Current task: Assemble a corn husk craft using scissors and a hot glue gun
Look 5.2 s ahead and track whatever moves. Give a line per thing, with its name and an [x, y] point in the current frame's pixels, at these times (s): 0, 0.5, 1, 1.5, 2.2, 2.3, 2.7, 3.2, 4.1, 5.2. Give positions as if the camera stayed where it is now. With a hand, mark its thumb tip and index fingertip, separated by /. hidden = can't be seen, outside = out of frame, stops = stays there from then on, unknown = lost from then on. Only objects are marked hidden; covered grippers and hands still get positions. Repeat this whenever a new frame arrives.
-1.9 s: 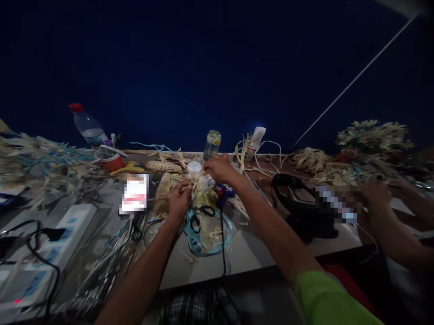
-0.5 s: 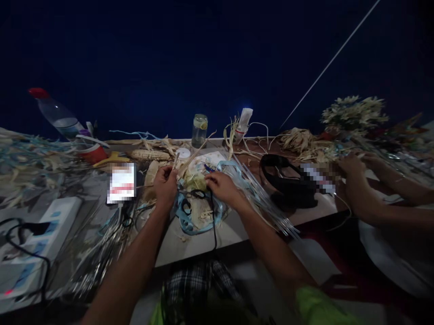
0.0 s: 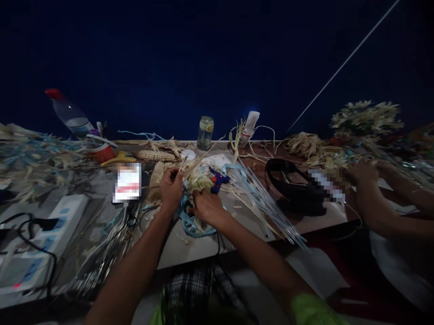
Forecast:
black-handled scissors: [191, 202] [197, 203] [210, 187] [211, 186] [208, 181] [208, 182] [209, 183] [210, 183] [217, 180] [203, 182]
pale corn husk strip: [195, 162] [195, 163] [193, 162] [194, 164] [192, 165] [191, 166] [191, 166] [191, 167] [190, 168] [185, 168]
right hand: [188, 209]/[195, 197] [199, 205]/[200, 197] [211, 192]/[210, 183] [210, 197]/[205, 186] [208, 193]/[205, 183] [208, 193]/[205, 184] [209, 192]/[206, 184] [209, 190]/[205, 186] [213, 183]/[213, 176] [197, 185]/[199, 180]

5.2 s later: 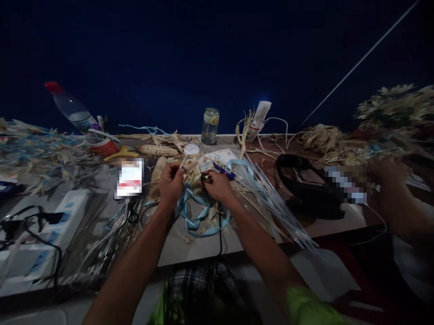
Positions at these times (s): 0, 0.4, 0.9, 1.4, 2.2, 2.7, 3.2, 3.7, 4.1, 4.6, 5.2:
black-handled scissors: [205, 179] [193, 191] [192, 199] [192, 199] [192, 199] [192, 199] [192, 199] [192, 199] [191, 201] [193, 199] [193, 194]
pale corn husk strip: [186, 163] [184, 163] [196, 168] [199, 170] [200, 171] [191, 172] [184, 168] stops
left hand: [183, 169]/[181, 168] [180, 169]/[179, 167] [189, 173]/[188, 171] [192, 172]/[187, 171] [197, 174]/[194, 172] [190, 170]/[185, 171] [187, 168]/[181, 170] [186, 170]/[179, 170] [187, 168]/[181, 169] [181, 166]/[175, 168] [185, 167]/[180, 169]
right hand: [198, 182]/[201, 176] [193, 199]/[192, 183] [206, 168]/[203, 168] [212, 168]/[213, 171] [208, 171]/[209, 170] [202, 175]/[202, 176] [196, 194]/[198, 187] [195, 199]/[198, 192] [191, 204]/[195, 192] [193, 201]/[193, 187] [197, 198]/[195, 190]

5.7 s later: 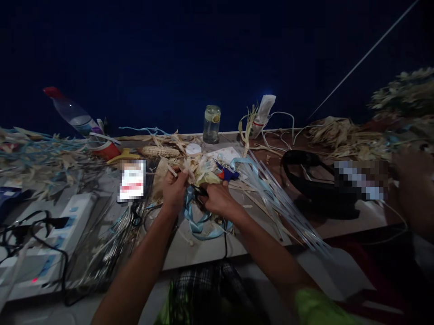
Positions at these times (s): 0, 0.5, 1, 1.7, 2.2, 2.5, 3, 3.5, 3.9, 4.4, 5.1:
black-handled scissors: [199, 191] [213, 170] [209, 177] [200, 184] [199, 185] [199, 185] [199, 185] [199, 185] [199, 185] [202, 183] [215, 169]
pale corn husk strip: [186, 169] [188, 167] [190, 168] [185, 171] [185, 173] [185, 173] [185, 171] [183, 171] [183, 171] [178, 169] [175, 169]
left hand: [188, 170]/[184, 171] [189, 170]/[186, 173] [191, 171]/[187, 173] [183, 167]/[177, 171] [183, 167]/[178, 171] [181, 166]/[178, 173] [182, 167]/[178, 173] [180, 167]/[177, 172] [180, 166]/[177, 172] [177, 165]/[180, 168] [175, 168]/[174, 165]
right hand: [200, 198]/[200, 191] [213, 179]/[208, 170] [207, 187]/[203, 177] [197, 195]/[196, 184] [196, 196]/[195, 187] [197, 196]/[195, 187] [197, 197]/[194, 186] [197, 195]/[193, 186] [199, 194]/[195, 185] [200, 192]/[196, 183] [213, 177]/[212, 167]

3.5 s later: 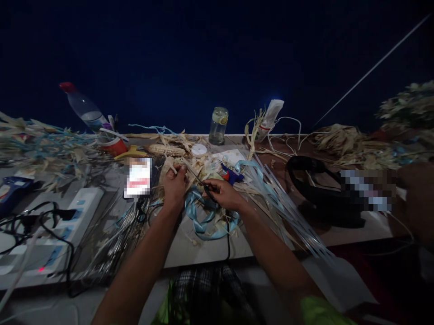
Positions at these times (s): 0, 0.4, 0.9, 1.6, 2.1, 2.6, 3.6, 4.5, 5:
black-handled scissors: [204, 185] [204, 185] [207, 183] [220, 170] [204, 188] [199, 208] stops
pale corn husk strip: [190, 170] [189, 170] [185, 168] [181, 167] [173, 164] [169, 165] [176, 170] [196, 169] [200, 168]
left hand: [187, 166]/[184, 171] [187, 165]/[184, 171] [184, 164]/[187, 167] [181, 167]/[181, 164] [173, 163]/[170, 162] [166, 161]/[165, 162] [167, 160]/[170, 162] [195, 169]/[195, 166] [199, 171]/[196, 173]
right hand: [202, 195]/[199, 185] [204, 194]/[200, 184] [205, 191]/[201, 183] [218, 178]/[218, 168] [208, 197]/[209, 185] [197, 193]/[194, 190] [181, 173]/[184, 173] [197, 171]/[200, 174] [203, 170]/[203, 171]

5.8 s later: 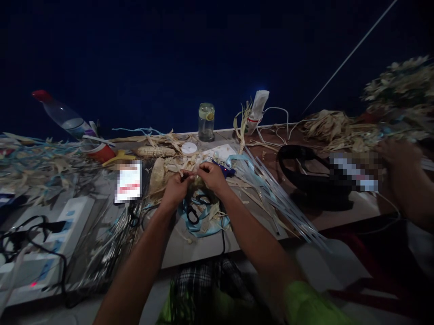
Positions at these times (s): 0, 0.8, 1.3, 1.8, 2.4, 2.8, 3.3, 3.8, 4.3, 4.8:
left hand: [195, 177]/[193, 176] [200, 185]/[202, 180] [195, 177]/[197, 179] [194, 176]/[193, 175] [196, 178]/[197, 174] [201, 181]/[202, 178] [190, 174]/[186, 171] [194, 177]/[196, 180] [195, 176]/[196, 174] [198, 178]/[198, 175]
right hand: [195, 170]/[199, 173] [198, 166]/[197, 169] [199, 167]/[199, 167] [203, 162]/[207, 167] [203, 167]/[204, 169] [201, 164]/[205, 169] [196, 175]/[197, 176] [197, 171]/[198, 175] [203, 164]/[207, 168] [203, 164]/[207, 169]

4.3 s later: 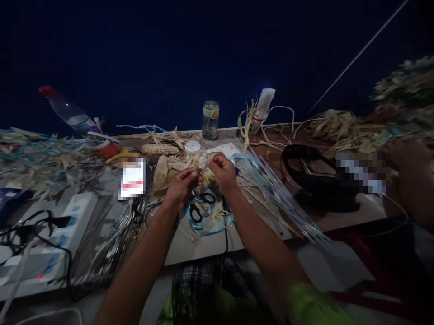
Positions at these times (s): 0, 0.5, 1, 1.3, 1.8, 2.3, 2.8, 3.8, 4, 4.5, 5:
blue hot glue gun: [235, 170] [235, 170] [235, 170] [235, 170] [235, 170] [235, 170] [235, 170] [235, 170] [235, 170] [226, 177] [242, 168]
pale corn husk strip: [203, 168] [203, 169] [204, 170] [202, 170] [201, 170] [201, 170] [199, 170] [194, 172] stops
right hand: [207, 161]/[211, 166] [208, 162]/[212, 167] [208, 162]/[212, 169] [205, 161]/[209, 168] [203, 165]/[205, 166] [203, 165]/[206, 169] [212, 158]/[214, 162] [207, 194]/[206, 194] [225, 179]/[226, 181] [218, 174]/[227, 181] [246, 160]/[235, 167]

